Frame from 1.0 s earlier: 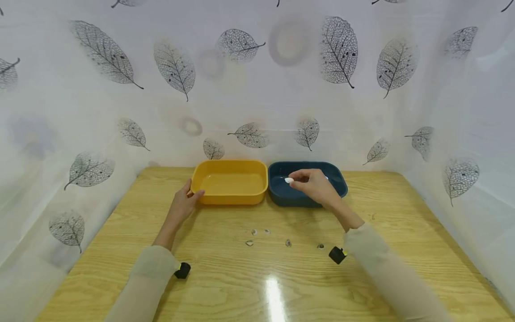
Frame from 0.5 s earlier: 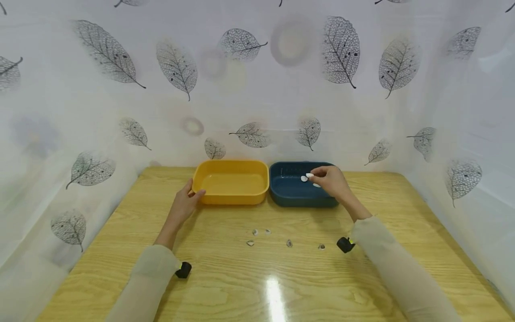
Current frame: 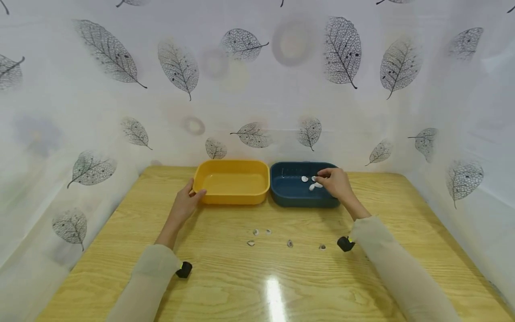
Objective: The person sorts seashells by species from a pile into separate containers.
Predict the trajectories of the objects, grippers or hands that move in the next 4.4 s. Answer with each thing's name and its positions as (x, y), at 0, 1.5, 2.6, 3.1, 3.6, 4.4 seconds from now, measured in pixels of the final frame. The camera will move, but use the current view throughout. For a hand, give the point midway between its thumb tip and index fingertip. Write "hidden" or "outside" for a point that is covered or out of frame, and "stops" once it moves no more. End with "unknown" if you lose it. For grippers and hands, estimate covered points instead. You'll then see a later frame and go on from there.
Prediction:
small dark spiral shell: (322, 246) (322, 246) (322, 246) (323, 246) (319, 244) (289, 223)
right hand: (316, 177) (323, 220) (321, 246) (323, 249) (318, 248) (289, 226)

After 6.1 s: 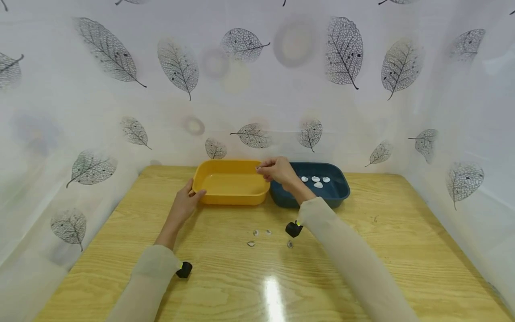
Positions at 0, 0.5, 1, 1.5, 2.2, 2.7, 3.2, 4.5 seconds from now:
small dark spiral shell: (258, 169) (253, 182) stops
right hand: (257, 170) (259, 167) (268, 176) (281, 199) (296, 221) (296, 230) (293, 238) (289, 246)

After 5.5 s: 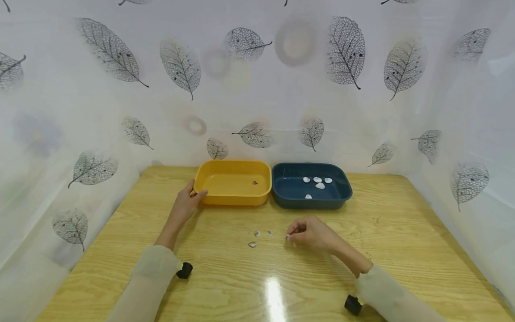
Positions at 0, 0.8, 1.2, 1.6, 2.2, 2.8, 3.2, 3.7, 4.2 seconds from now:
small gray spiral shell: (288, 238) (272, 208) (262, 191) (255, 179) (250, 171) (243, 190) stops
right hand: (288, 240) (272, 210) (262, 192) (256, 181) (250, 171) (257, 171) (265, 187) (273, 202) (276, 215)

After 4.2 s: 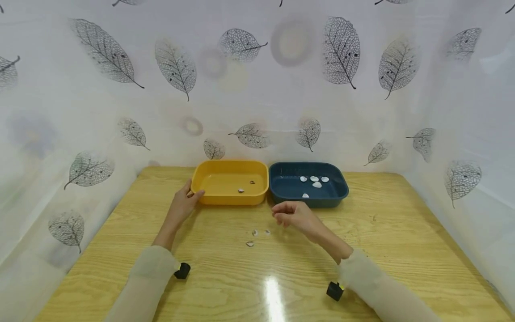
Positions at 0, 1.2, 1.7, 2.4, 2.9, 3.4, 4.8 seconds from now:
tiny pale spiral shell: (267, 232) (267, 232) (268, 232) (267, 232) (266, 228) (261, 195) (246, 181)
right hand: (274, 215) (269, 232) (266, 233) (266, 235) (266, 232) (260, 199) (255, 173)

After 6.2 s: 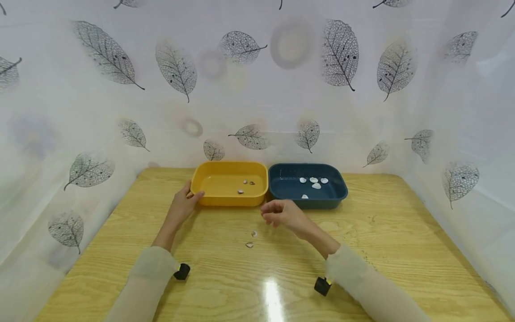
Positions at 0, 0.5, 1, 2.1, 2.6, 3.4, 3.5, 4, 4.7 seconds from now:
small pale spiral shell: (254, 233) (254, 233) (254, 233) (255, 233) (257, 226) (263, 185) (261, 182) (251, 176) (227, 187)
right hand: (262, 214) (260, 228) (254, 233) (254, 236) (258, 227) (261, 186) (260, 182) (250, 177) (241, 171)

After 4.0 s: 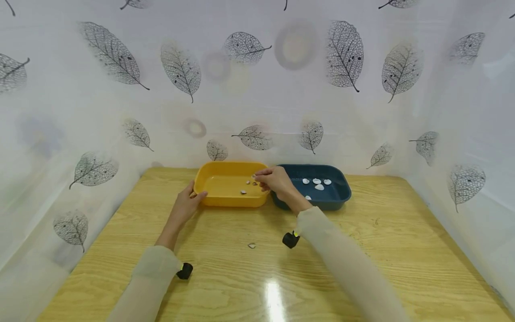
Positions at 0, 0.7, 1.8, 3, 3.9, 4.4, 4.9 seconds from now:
small pale spiral shell: (254, 176) (230, 187) stops
right hand: (253, 178) (244, 171) (256, 201) (255, 239) (249, 246) stops

